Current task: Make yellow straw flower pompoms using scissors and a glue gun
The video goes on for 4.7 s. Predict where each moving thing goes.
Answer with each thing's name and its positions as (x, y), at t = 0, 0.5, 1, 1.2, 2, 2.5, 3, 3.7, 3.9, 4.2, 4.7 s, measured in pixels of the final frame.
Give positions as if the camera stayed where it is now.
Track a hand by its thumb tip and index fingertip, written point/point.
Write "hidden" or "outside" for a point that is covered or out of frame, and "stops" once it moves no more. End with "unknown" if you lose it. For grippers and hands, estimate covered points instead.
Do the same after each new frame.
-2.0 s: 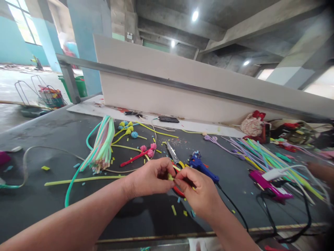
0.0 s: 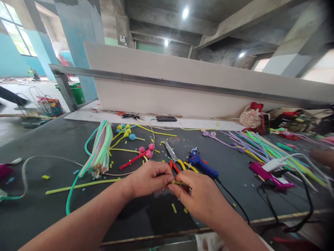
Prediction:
yellow pompom flower with stem: (176, 182) (172, 182) (173, 175) (174, 179) (172, 173) (170, 169) (172, 173) (199, 163) (209, 161) (228, 150) (207, 158)
left hand: (175, 180)/(170, 186) (174, 175)/(170, 182) (176, 173)/(169, 176) (175, 173)/(168, 178) (172, 171)/(167, 170) (171, 170)/(168, 172) (171, 172)/(166, 176) (136, 98)/(141, 99) (90, 153)/(97, 156) (136, 234)/(141, 238) (122, 175)/(129, 175)
right hand: (173, 187)/(181, 193) (175, 183)/(177, 195) (171, 177)/(177, 189) (172, 180)/(175, 187) (176, 174)/(172, 180) (176, 173)/(171, 179) (173, 172)/(173, 183) (205, 153)/(200, 159) (213, 154)/(210, 159) (230, 149)/(226, 149) (209, 155)/(207, 158)

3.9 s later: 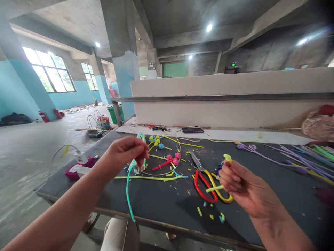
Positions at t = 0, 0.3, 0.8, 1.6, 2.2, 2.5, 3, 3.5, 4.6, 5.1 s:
yellow pompom flower with stem: (225, 167) (244, 160) (224, 165) (200, 167) (195, 166) (196, 165) (185, 160) (180, 161) (201, 173) (191, 164)
left hand: (144, 150)/(146, 152) (166, 212)/(169, 217) (154, 174)/(159, 175) (202, 164)/(200, 168) (197, 161)/(195, 166) (196, 161)/(199, 161) (185, 152)/(187, 154) (178, 148)/(180, 147) (204, 173)/(201, 179) (192, 162)/(191, 167)
right hand: (228, 161)/(227, 167) (246, 159)/(243, 159) (226, 163)/(225, 165) (202, 169)/(201, 176) (199, 170)/(198, 174) (199, 169)/(198, 174) (193, 172)/(196, 183) (190, 179)/(196, 189) (204, 171)/(203, 177) (198, 150)/(195, 150)

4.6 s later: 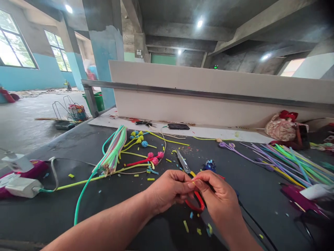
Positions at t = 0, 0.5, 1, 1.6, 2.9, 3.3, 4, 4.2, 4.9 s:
yellow pompom flower with stem: (193, 182) (167, 166) (139, 154) (174, 199) (182, 178) (190, 175) (187, 173) (181, 178) (174, 186)
yellow pipe cleaner: (169, 141) (169, 141) (155, 134) (199, 151) (205, 218) (204, 217) (201, 217) (193, 216) (192, 209)
left hand: (197, 185)/(192, 191) (184, 169)/(181, 174) (169, 163)/(170, 167) (186, 184)/(183, 187) (181, 173)/(177, 175) (185, 173)/(183, 177) (184, 170)/(181, 176) (184, 171)/(182, 174) (186, 177)/(181, 178)
right hand: (196, 179)/(194, 186) (189, 152)/(185, 151) (157, 131)/(158, 129) (195, 146)/(200, 151) (188, 176)/(189, 180) (187, 175)/(188, 180) (188, 174)/(189, 179) (186, 174)/(187, 181) (186, 172)/(186, 177)

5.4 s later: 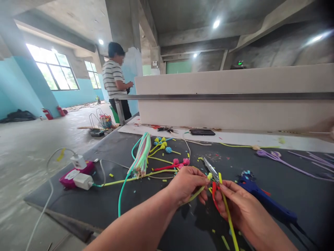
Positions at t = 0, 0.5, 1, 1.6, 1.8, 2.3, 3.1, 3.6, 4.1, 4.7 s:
yellow pompom flower with stem: (203, 185) (172, 167) (173, 167) (166, 187) stops
yellow pipe cleaner: (229, 215) (223, 218) (204, 225) (183, 218) (181, 215) (182, 213) (191, 209) (196, 210) (195, 212) (193, 215)
red and yellow handled scissors: (217, 181) (217, 181) (217, 181) (217, 181) (226, 190) (242, 188) (270, 224) (246, 216) (244, 218) (246, 221)
left hand: (215, 181)/(209, 184) (183, 169)/(182, 170) (181, 172)/(184, 165) (219, 190)/(212, 189) (213, 178)/(203, 178) (210, 179)/(202, 180) (206, 171)/(202, 175) (215, 181)/(209, 186) (215, 185)/(208, 188) (215, 186)/(210, 188)
right hand: (217, 185)/(219, 188) (217, 190)/(219, 190) (214, 194)/(216, 195) (229, 191)/(228, 192) (235, 206)/(235, 201) (245, 198)/(240, 186) (265, 235)/(252, 205) (243, 225)/(234, 201) (237, 225)/(233, 210) (238, 226)/(235, 217)

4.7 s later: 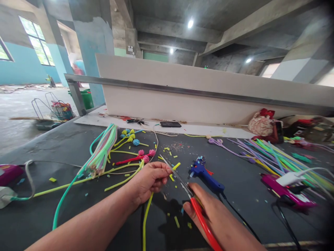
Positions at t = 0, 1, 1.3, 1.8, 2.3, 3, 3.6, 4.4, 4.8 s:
yellow pipe cleaner: (149, 203) (142, 210) (144, 207) (147, 207) (149, 207) (141, 210) (147, 210) stops
red and yellow handled scissors: (192, 197) (194, 186) (197, 188) (186, 197) (187, 199) (192, 190) (188, 196) (188, 200) (196, 196)
right hand: (187, 202)/(185, 195) (183, 181)/(191, 195) (189, 183)/(191, 197) (180, 200)/(184, 199) (181, 203)/(185, 204) (182, 183)/(190, 200) (180, 197)/(187, 204) (179, 201)/(186, 206) (185, 193)/(195, 207)

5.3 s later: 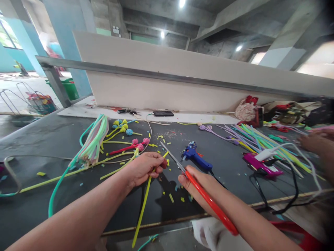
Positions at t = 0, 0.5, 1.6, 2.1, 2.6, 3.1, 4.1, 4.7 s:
yellow pipe cleaner: (147, 192) (145, 188) (144, 189) (143, 188) (143, 188) (146, 186) (144, 181) (143, 182)
red and yellow handled scissors: (188, 174) (184, 179) (183, 179) (183, 179) (182, 178) (187, 175) (182, 177) (181, 178)
right hand: (178, 176)/(187, 183) (177, 181)/(184, 184) (176, 182)/(182, 183) (177, 183)/(182, 183) (175, 180)/(184, 185) (177, 177)/(186, 185) (173, 178)/(183, 183) (173, 178)/(183, 184)

